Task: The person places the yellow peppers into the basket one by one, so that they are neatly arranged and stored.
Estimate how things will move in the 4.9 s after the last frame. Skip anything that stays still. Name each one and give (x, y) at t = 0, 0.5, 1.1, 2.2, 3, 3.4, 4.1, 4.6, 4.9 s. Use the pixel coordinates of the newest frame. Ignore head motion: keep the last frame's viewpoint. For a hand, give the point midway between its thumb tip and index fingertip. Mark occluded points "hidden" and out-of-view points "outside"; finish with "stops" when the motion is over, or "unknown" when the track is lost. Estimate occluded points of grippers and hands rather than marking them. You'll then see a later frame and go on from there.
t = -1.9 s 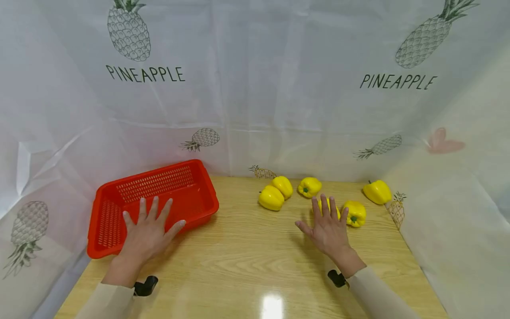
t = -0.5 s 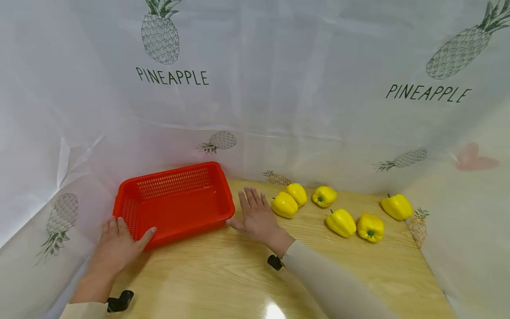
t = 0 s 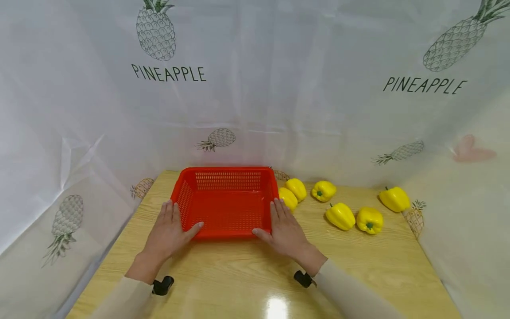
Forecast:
red plastic basket: (226, 202) (258, 206) (242, 208) (243, 206) (245, 207) stops
yellow bell pepper: (288, 198) (288, 198) (288, 198) (288, 198) (310, 206) (313, 212) (313, 215) (316, 209) (317, 203)
left hand: (186, 217) (218, 219) (198, 222) stops
right hand: (264, 218) (298, 229) (284, 229) (289, 223) (308, 206) (315, 214) (315, 217) (319, 211) (321, 206)

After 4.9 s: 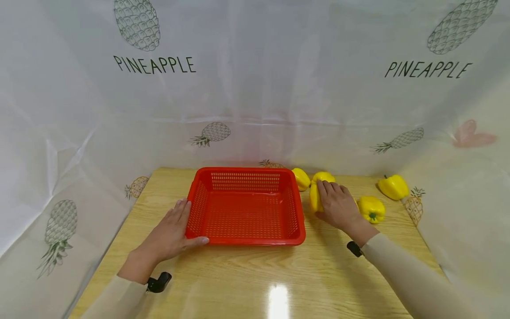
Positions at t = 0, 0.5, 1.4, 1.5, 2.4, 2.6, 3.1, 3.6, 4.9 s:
yellow bell pepper: (317, 197) (309, 184) (258, 186) (255, 187) (225, 188) (220, 192) (218, 195) stops
right hand: (320, 199) (312, 186) (259, 186) (255, 187) (224, 190) (220, 194) (218, 198) (217, 200) (278, 165)

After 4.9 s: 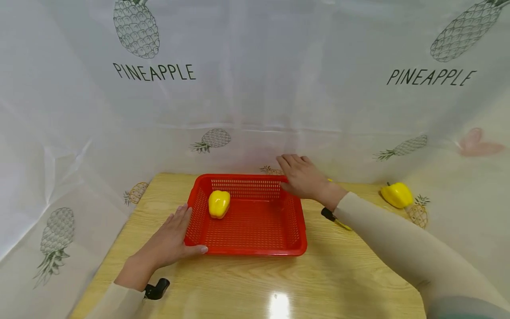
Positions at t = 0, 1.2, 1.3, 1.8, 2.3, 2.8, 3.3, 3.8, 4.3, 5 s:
yellow bell pepper: hidden (302, 188) (301, 188) (301, 190) (305, 193) (310, 201) (313, 208) (315, 217) stops
right hand: (279, 173) (301, 183) (301, 183) (303, 185) (309, 189) (315, 196) (317, 209) (319, 221) stops

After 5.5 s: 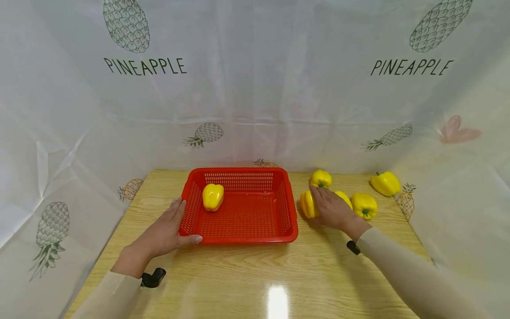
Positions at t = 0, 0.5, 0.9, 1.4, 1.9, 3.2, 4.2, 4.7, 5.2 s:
yellow bell pepper: (309, 204) (310, 197) (308, 186) (280, 174) (245, 180) (236, 198) stops
right hand: (313, 206) (314, 200) (312, 188) (284, 174) (246, 182) (235, 200) (233, 198) (233, 199) (238, 193)

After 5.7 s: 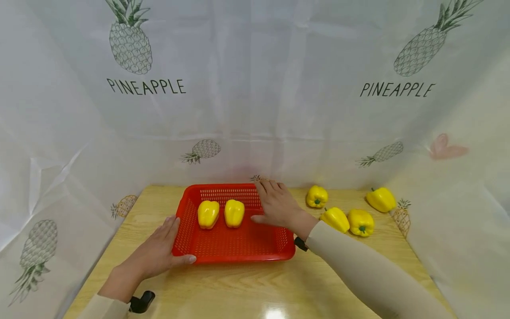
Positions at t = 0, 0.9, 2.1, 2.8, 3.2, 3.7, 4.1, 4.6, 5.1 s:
yellow bell pepper: (335, 221) (334, 221) (323, 218) (320, 215) (317, 213) (315, 209) (308, 201) (283, 187) (264, 191)
right hand: (254, 201) (339, 219) (329, 221) (325, 219) (321, 216) (320, 211) (311, 203) (286, 187) (266, 194)

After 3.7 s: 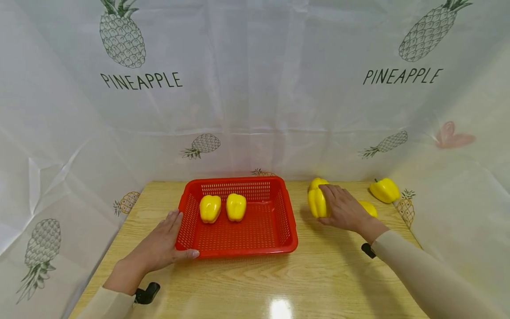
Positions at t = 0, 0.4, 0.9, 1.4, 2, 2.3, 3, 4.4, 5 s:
yellow bell pepper: (318, 202) (310, 195) (284, 181) (265, 185) (257, 193) (257, 198) (255, 204) stops
right hand: (323, 205) (314, 196) (288, 181) (267, 188) (257, 195) (259, 201) (257, 207) stops

